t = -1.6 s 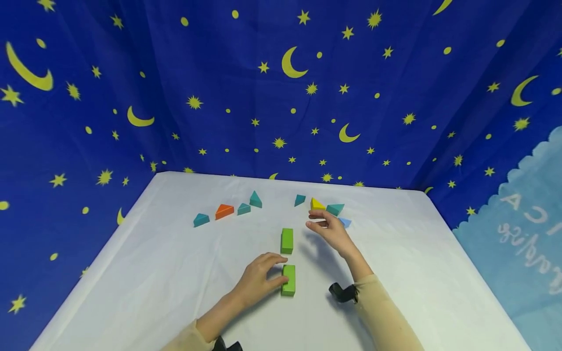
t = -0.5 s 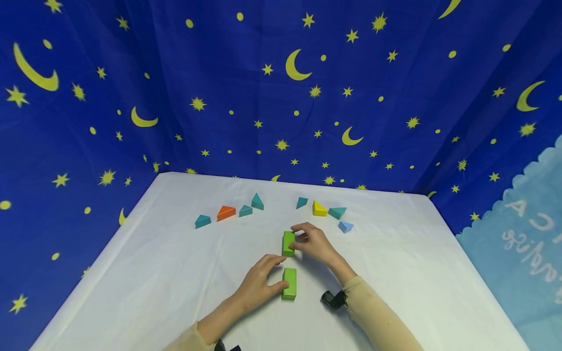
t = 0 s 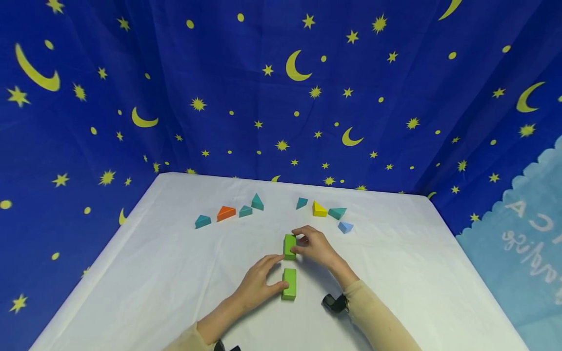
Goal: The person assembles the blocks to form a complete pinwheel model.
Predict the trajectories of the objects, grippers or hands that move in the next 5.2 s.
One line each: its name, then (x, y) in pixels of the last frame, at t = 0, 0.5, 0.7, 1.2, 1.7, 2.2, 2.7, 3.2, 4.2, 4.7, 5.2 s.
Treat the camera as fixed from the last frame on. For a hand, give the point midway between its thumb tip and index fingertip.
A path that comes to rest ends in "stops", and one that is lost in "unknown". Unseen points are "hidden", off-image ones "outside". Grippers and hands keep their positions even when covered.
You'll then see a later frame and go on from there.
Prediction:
right hand: (289, 241) (292, 247) (292, 249) (291, 252) (290, 253) (306, 232) (351, 214) (350, 222) (345, 226) (343, 221) (341, 222)

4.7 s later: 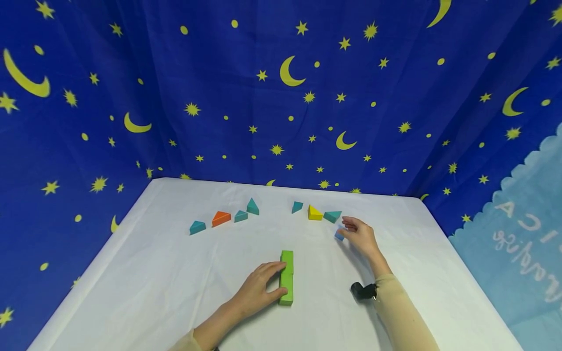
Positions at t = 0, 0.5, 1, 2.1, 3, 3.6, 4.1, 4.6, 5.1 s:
light blue triangular block: (339, 234) (338, 232) (331, 221) (291, 230) (286, 241) (286, 245) stops
right hand: (339, 224) (337, 225) (327, 213) (286, 227) (281, 239) (281, 239) (281, 242) (281, 240) (309, 207)

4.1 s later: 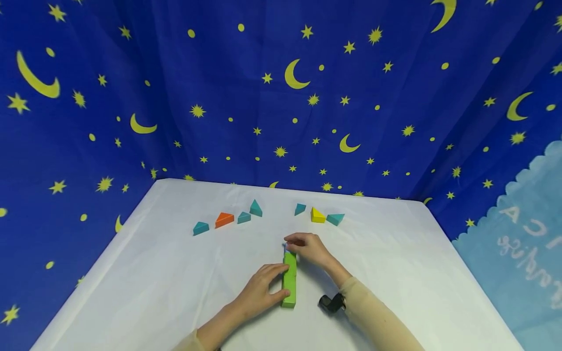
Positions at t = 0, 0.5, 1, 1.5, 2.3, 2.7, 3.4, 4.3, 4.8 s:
yellow triangular block: (317, 216) (317, 216) (317, 216) (317, 216) (315, 216) (316, 215) (317, 214) (301, 222) (298, 227)
right hand: (284, 243) (284, 242) (312, 209) (322, 207) (315, 212) (313, 212) (316, 210) (300, 221) (297, 226)

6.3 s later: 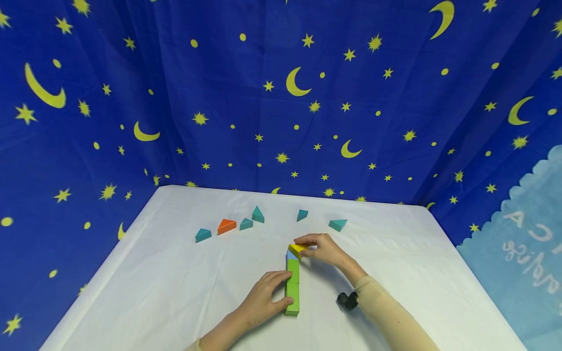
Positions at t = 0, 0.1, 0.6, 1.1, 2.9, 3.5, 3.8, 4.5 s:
right hand: (295, 248) (295, 248) (294, 249) (294, 251) (286, 250) (303, 223) (317, 210) (305, 206)

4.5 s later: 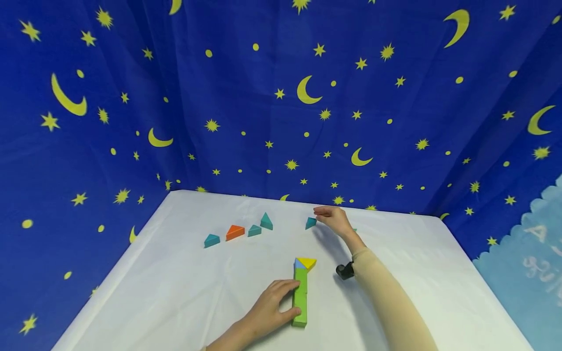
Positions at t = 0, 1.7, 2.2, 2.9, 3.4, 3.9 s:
right hand: (314, 214) (307, 219) (305, 218) (303, 221) stops

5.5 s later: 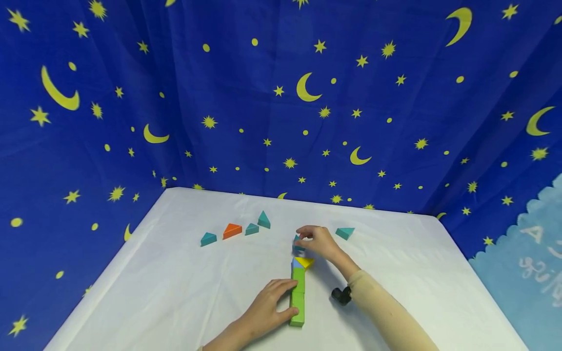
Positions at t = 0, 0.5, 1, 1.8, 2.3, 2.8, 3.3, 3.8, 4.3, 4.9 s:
right hand: (294, 238) (292, 245) (292, 248) (291, 248) (291, 248) (303, 235) (332, 218) (347, 225) (346, 229) (346, 229)

